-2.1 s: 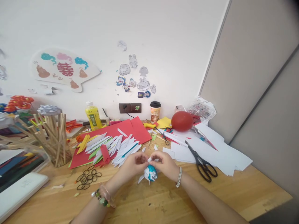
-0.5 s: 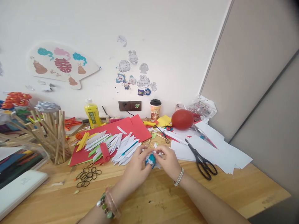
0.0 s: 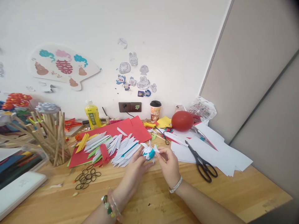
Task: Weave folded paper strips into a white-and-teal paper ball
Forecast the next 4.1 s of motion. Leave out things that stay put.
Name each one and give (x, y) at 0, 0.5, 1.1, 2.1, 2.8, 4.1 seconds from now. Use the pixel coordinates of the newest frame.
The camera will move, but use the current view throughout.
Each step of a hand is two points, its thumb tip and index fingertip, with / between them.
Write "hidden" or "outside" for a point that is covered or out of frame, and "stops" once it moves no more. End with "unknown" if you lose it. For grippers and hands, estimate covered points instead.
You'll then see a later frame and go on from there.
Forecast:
white-and-teal woven paper ball: (149, 153) (149, 151) (152, 151) (147, 147) (147, 153) (149, 152)
left hand: (147, 157)/(144, 145) (145, 153)/(145, 145) (148, 159)/(151, 154) (148, 152)/(145, 149) (147, 154)/(147, 155) (145, 158)/(147, 155)
right hand: (158, 153)/(159, 154) (158, 150)/(160, 152) (160, 149)/(162, 150) (156, 159)/(152, 157) (155, 156)/(151, 156) (151, 160)/(151, 157)

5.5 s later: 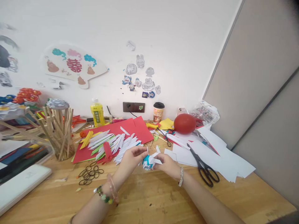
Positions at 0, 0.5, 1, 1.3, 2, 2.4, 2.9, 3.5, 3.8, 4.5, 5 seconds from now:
white-and-teal woven paper ball: (149, 162) (152, 173) (150, 174) (151, 171) (154, 167) (154, 172) (155, 177) (153, 178) (154, 180) (153, 177) (154, 167)
left hand: (149, 153)/(148, 151) (152, 158)/(153, 159) (150, 183)/(150, 167) (150, 179)/(154, 169) (155, 163)/(155, 154) (156, 162)/(151, 160) (157, 169)/(151, 165) (156, 169)/(150, 167) (156, 172)/(151, 167) (152, 170)/(152, 168) (152, 172)/(156, 160)
right hand: (151, 166)/(149, 164) (157, 155)/(153, 153) (153, 167)/(154, 168) (150, 162)/(149, 164) (152, 157)/(155, 156) (151, 162)/(153, 159) (153, 170)/(153, 165) (152, 171)/(154, 165) (154, 174)/(154, 167) (153, 171)/(154, 166) (156, 161)/(157, 160)

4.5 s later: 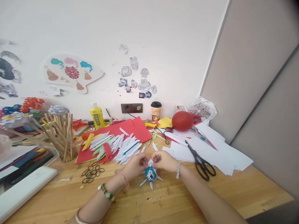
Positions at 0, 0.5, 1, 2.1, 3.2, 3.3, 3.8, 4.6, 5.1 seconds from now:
white-and-teal woven paper ball: (151, 174) (151, 164) (148, 156) (148, 155) (144, 152) stops
left hand: (150, 167)/(150, 165) (150, 169)/(154, 158) (147, 155)/(143, 143) (145, 158)/(150, 149) (143, 152)/(138, 142) (144, 152)/(138, 141) (147, 154)/(141, 141) (147, 153)/(144, 146) (148, 154)/(139, 144)
right hand: (151, 168)/(152, 163) (154, 158)/(155, 157) (152, 152)/(155, 153) (153, 152)/(153, 151) (150, 154)/(149, 151) (150, 154)/(148, 152) (154, 154)/(150, 156) (154, 153)/(150, 151) (154, 153)/(153, 153)

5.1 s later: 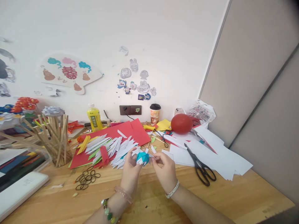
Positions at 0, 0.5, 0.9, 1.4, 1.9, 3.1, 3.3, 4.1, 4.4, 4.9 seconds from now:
white-and-teal woven paper ball: (143, 159) (143, 158) (144, 161) (139, 155) (139, 155) (141, 158) (143, 159) (148, 165) (148, 159) (145, 159)
left hand: (147, 158)/(138, 147) (148, 159)/(138, 147) (150, 162)/(139, 148) (144, 157)/(141, 150) (143, 156)/(138, 151) (144, 160)/(139, 146) (141, 162)/(144, 149) (143, 163)/(153, 155) (144, 162)/(143, 146) (145, 164)/(146, 150)
right hand: (153, 157)/(152, 157) (153, 160)/(152, 152) (153, 163)/(151, 169) (151, 165)/(146, 152) (146, 177)/(138, 169) (151, 165)/(144, 160) (158, 156)/(153, 150) (149, 161)/(151, 161) (155, 155)/(154, 158) (154, 156)/(151, 156)

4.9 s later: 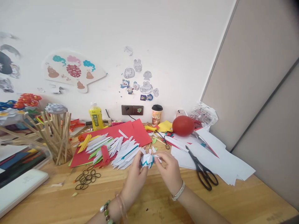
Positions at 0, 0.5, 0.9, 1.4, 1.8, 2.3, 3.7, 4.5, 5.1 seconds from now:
white-and-teal woven paper ball: (147, 161) (146, 161) (146, 161) (149, 164) (150, 166) (151, 166) (149, 167) (145, 164) (146, 163)
left hand: (147, 166)/(148, 151) (147, 164)/(147, 152) (146, 165)/(146, 152) (148, 169)/(151, 154) (146, 170)/(154, 155) (147, 171)/(153, 157) (149, 169)/(152, 163) (146, 163)/(147, 162) (147, 165)/(148, 158)
right hand: (156, 158)/(153, 157) (156, 159)/(153, 161) (157, 160)/(152, 160) (157, 159)/(156, 156) (154, 161)/(152, 155) (156, 159)/(156, 158) (156, 166)/(152, 169) (155, 171)/(147, 162) (156, 165)/(150, 157)

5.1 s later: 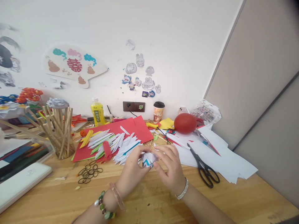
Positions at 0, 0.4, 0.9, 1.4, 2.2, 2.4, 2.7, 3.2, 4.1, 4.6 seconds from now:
left hand: (148, 161)/(150, 155) (143, 162)/(150, 151) (145, 161)/(152, 155) (146, 160)/(147, 158) (145, 164)/(155, 150) (145, 166)/(154, 153) (148, 167)/(154, 157) (147, 165)/(159, 153) (143, 168)/(156, 156) (144, 167)/(155, 154)
right hand: (158, 162)/(151, 154) (152, 170)/(148, 156) (153, 170)/(151, 152) (154, 173)/(149, 157) (158, 153)/(155, 149) (157, 156)/(156, 152) (157, 156)/(160, 154) (157, 157)/(157, 156) (159, 157)/(155, 161) (160, 158)/(155, 154)

